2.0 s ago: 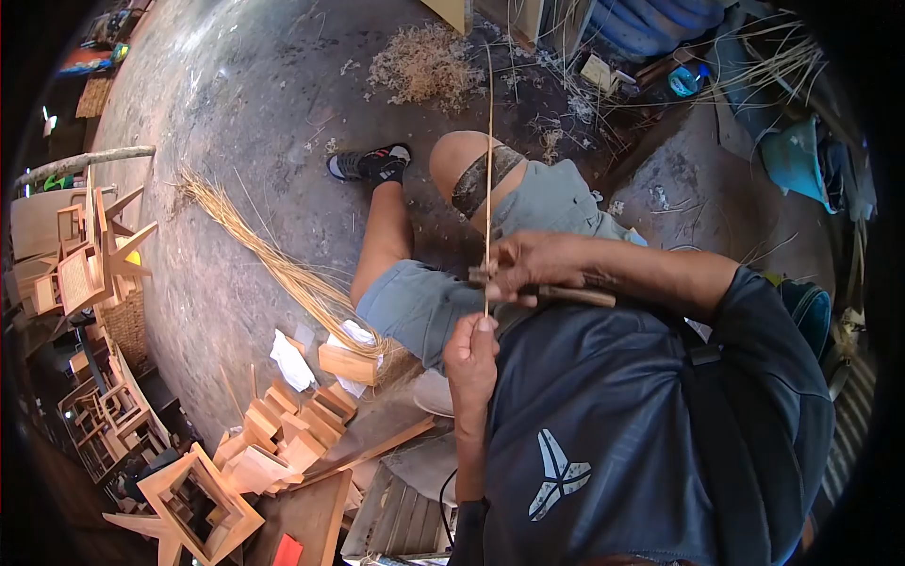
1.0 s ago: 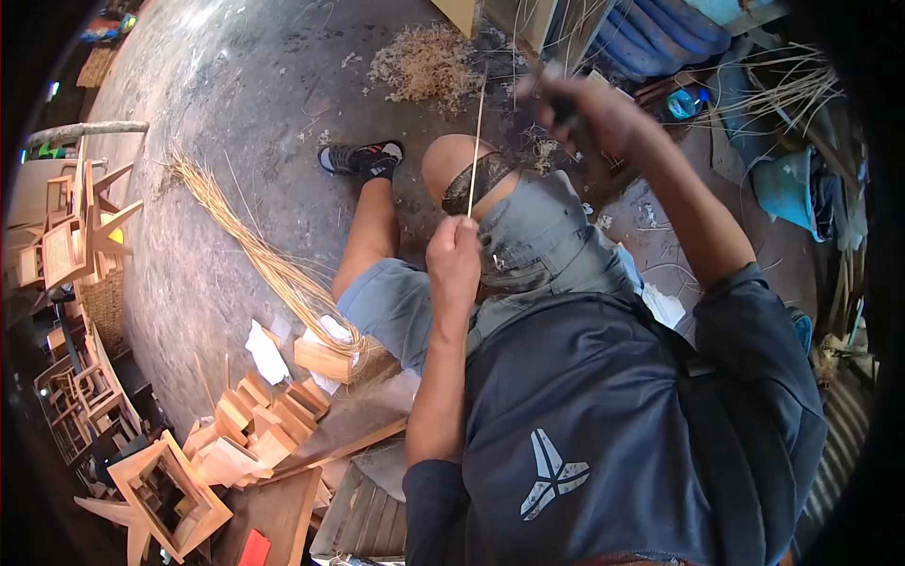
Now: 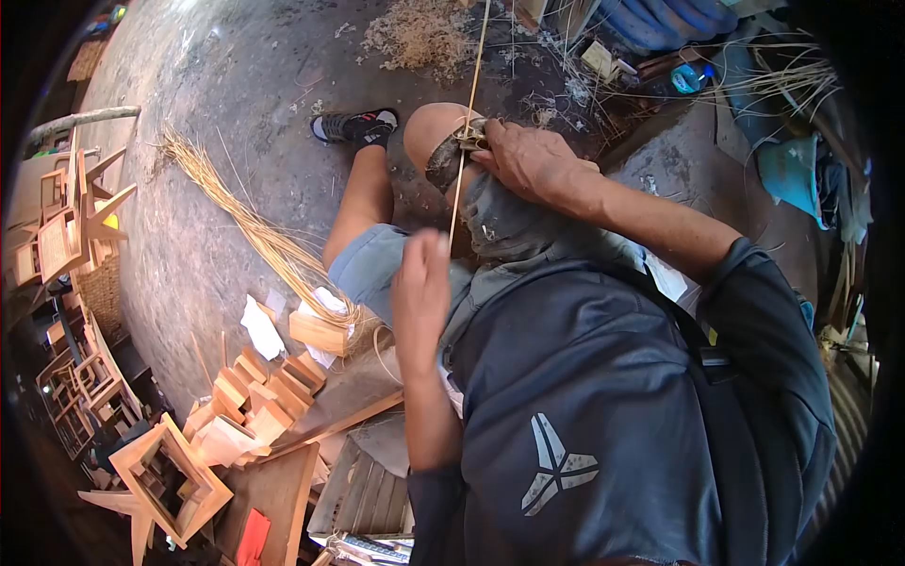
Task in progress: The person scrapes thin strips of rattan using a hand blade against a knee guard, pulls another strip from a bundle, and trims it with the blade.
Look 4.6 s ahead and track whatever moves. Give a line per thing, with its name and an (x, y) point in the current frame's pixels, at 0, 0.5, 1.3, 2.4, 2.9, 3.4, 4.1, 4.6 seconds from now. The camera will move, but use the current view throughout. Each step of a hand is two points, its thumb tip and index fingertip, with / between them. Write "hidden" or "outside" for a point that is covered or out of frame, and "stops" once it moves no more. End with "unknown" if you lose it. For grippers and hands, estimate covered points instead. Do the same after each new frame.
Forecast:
long thin rattan strip: (461, 170) (469, 135) (446, 189) (422, 144) (458, 141) (389, 204) (467, 125) (468, 239)
wooden-handled knife: (484, 144) (487, 145) (508, 104) (472, 230) (481, 233) (596, 22) (478, 231) (576, 56)
left hand: (441, 242)/(436, 241) (460, 200)/(465, 219) (450, 206)/(459, 223) (443, 260)/(454, 269) (447, 266)/(457, 269) (408, 322)/(418, 319) (459, 263)/(465, 263) (439, 346)/(449, 350)
right hand: (481, 157)/(503, 142) (483, 153)/(500, 137) (499, 121)/(504, 102) (451, 239)/(450, 226) (448, 235)/(458, 236) (573, 8)/(576, 25) (466, 244)/(461, 236) (561, 52)/(564, 58)

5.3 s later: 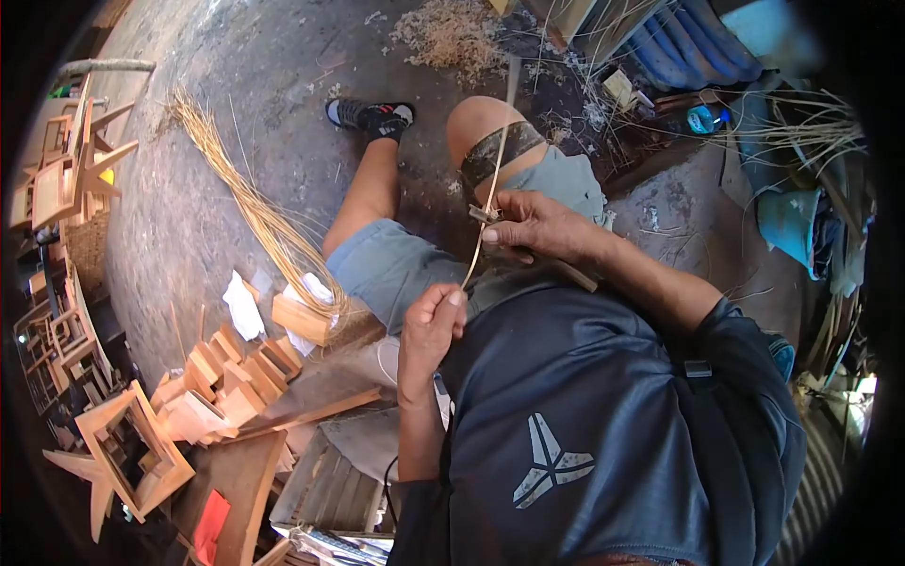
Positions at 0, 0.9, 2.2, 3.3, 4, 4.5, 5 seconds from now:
long thin rattan strip: (489, 198) (461, 286) (498, 162) (551, 220) (381, 249) (364, 268) (386, 206)
wooden-handled knife: (526, 243) (601, 212) (535, 273) (547, 253) (412, 204) (357, 97) hidden
short rattan offcut: hidden (578, 102) (520, 140) stops
left hand: (456, 292)/(464, 300) (455, 308)/(457, 306) (461, 274)/(466, 278) (451, 268)/(451, 257) (465, 281)/(439, 271) (406, 333)/(405, 332) (374, 299)/(380, 296)
right hand: (486, 239)/(486, 231) (537, 176)/(529, 169) (482, 269)/(478, 257) (475, 221)/(473, 253) (373, 189)/(384, 189) (280, 59)/(277, 63) unknown

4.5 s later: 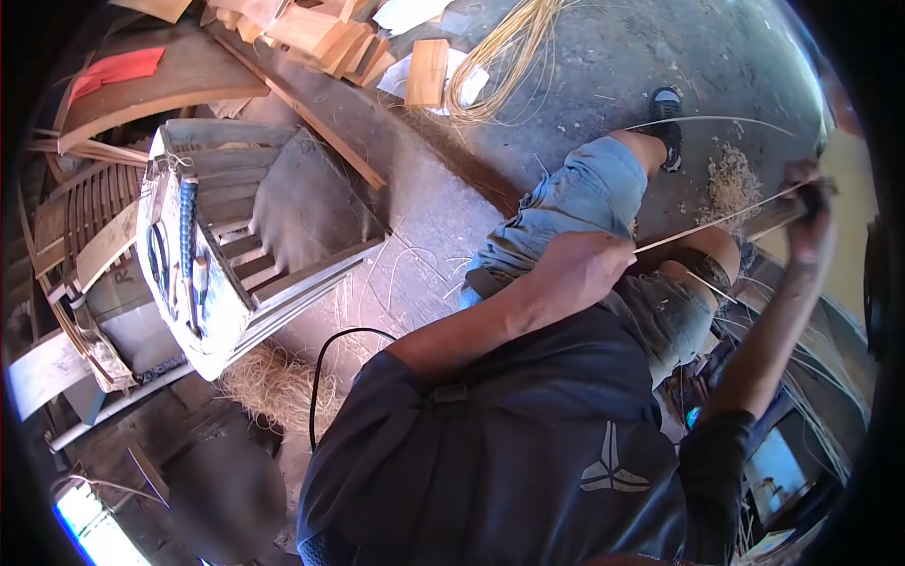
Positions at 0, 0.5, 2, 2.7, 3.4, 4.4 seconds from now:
long thin rattan strip: (700, 228) (703, 219) (730, 285) (733, 273) (711, 293) (740, 299)
wooden-handled knife: (785, 216) hidden (707, 354) (738, 340) (723, 304) (720, 303)
left hand: (623, 261)/(622, 258) (611, 203)/(602, 203) (695, 298)/(691, 289) (700, 290)/(687, 299) (677, 294)/(668, 288) (718, 300)/(701, 287)

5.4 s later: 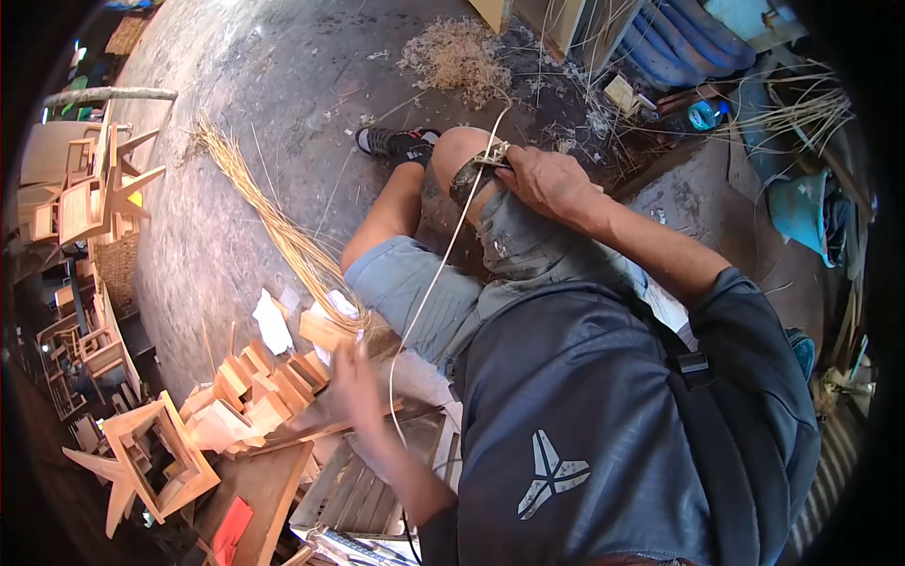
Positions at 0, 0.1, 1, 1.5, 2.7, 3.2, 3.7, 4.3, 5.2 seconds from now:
long thin rattan strip: (450, 248) (459, 231) (483, 144) (479, 188) (468, 216) (487, 177) (474, 224) (486, 164) (486, 139)
wooden-handled knife: (498, 164) (496, 164) (515, 131) (510, 132) (496, 169) (526, 126) (496, 158) (496, 176) (493, 179)
left hand: (361, 348)/(352, 343) (423, 254)/(412, 244) (469, 179)/(473, 190) (469, 270)/(467, 288) (438, 306)/(440, 324) (466, 212)/(478, 234) (443, 313)/(449, 331) (475, 216)/(478, 236) (477, 193)/(471, 210)
right hand: (502, 174)/(517, 163) (502, 174)/(517, 164) (509, 138)/(528, 138) (510, 140)/(525, 139) (500, 175)/(512, 167) (523, 137)/(542, 140) (499, 166)/(513, 162) (502, 182)/(515, 170) (497, 189)/(511, 173)

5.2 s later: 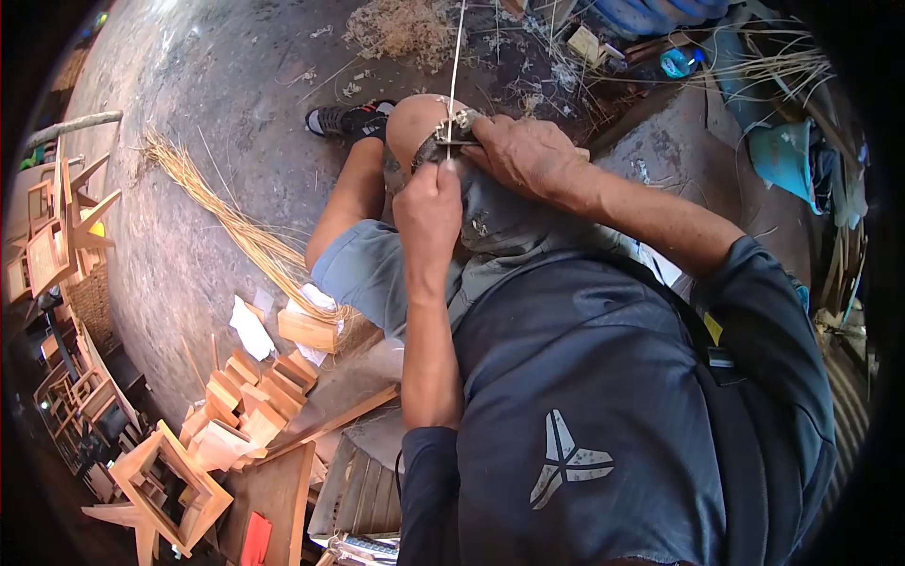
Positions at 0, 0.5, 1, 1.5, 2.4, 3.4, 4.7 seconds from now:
long thin rattan strip: (452, 99) (439, 248) (439, 176) (445, 147) (450, 169) (436, 198) (450, 94)
wooden-handled knife: (465, 143) (467, 132) (456, 144) (471, 104) (462, 134) stops
left hand: (448, 161)/(443, 182) (419, 416)/(419, 427) (431, 226)/(430, 229) (440, 218)/(448, 227) (443, 242)/(443, 263) (432, 290)/(429, 310) (444, 165)/(436, 184)
right hand: (471, 154)/(486, 134) (471, 138)/(488, 128) (464, 154)/(481, 140) (475, 116)/(485, 106) (468, 144)/(483, 129) stops

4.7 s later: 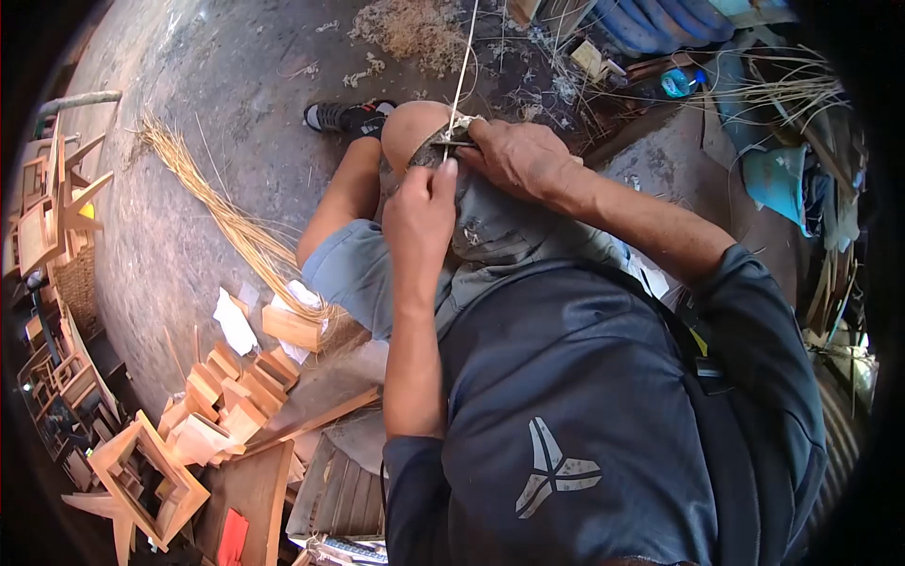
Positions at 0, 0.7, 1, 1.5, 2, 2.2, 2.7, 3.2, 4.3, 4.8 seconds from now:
long thin rattan strip: (457, 99) (445, 242) (302, 384) (469, 147) (454, 130) (461, 114) (437, 218) (461, 176) (462, 117) (446, 202)
wooden-handled knife: (460, 143) (477, 127) (539, 57) (485, 125) (495, 96) (479, 136) (489, 108) (478, 124) (480, 128) (499, 113)
left hand: (446, 169)/(435, 187) (407, 401)/(400, 419) (319, 427)/(328, 423) (460, 193)/(461, 208) (439, 214)/(446, 224) (452, 150)/(457, 163) (421, 338)/(431, 346) (448, 257)/(443, 275) (460, 147)/(453, 164) (422, 386)/(428, 393)
right hand: (466, 153)/(482, 140) (481, 134)/(496, 126) (535, 62)/(549, 72) (492, 136)/(505, 129) (500, 106)/(518, 105) (485, 144)/(505, 137) (489, 114)/(501, 118) (484, 129)/(505, 125) (486, 135)/(504, 130) (502, 119)/(505, 114)

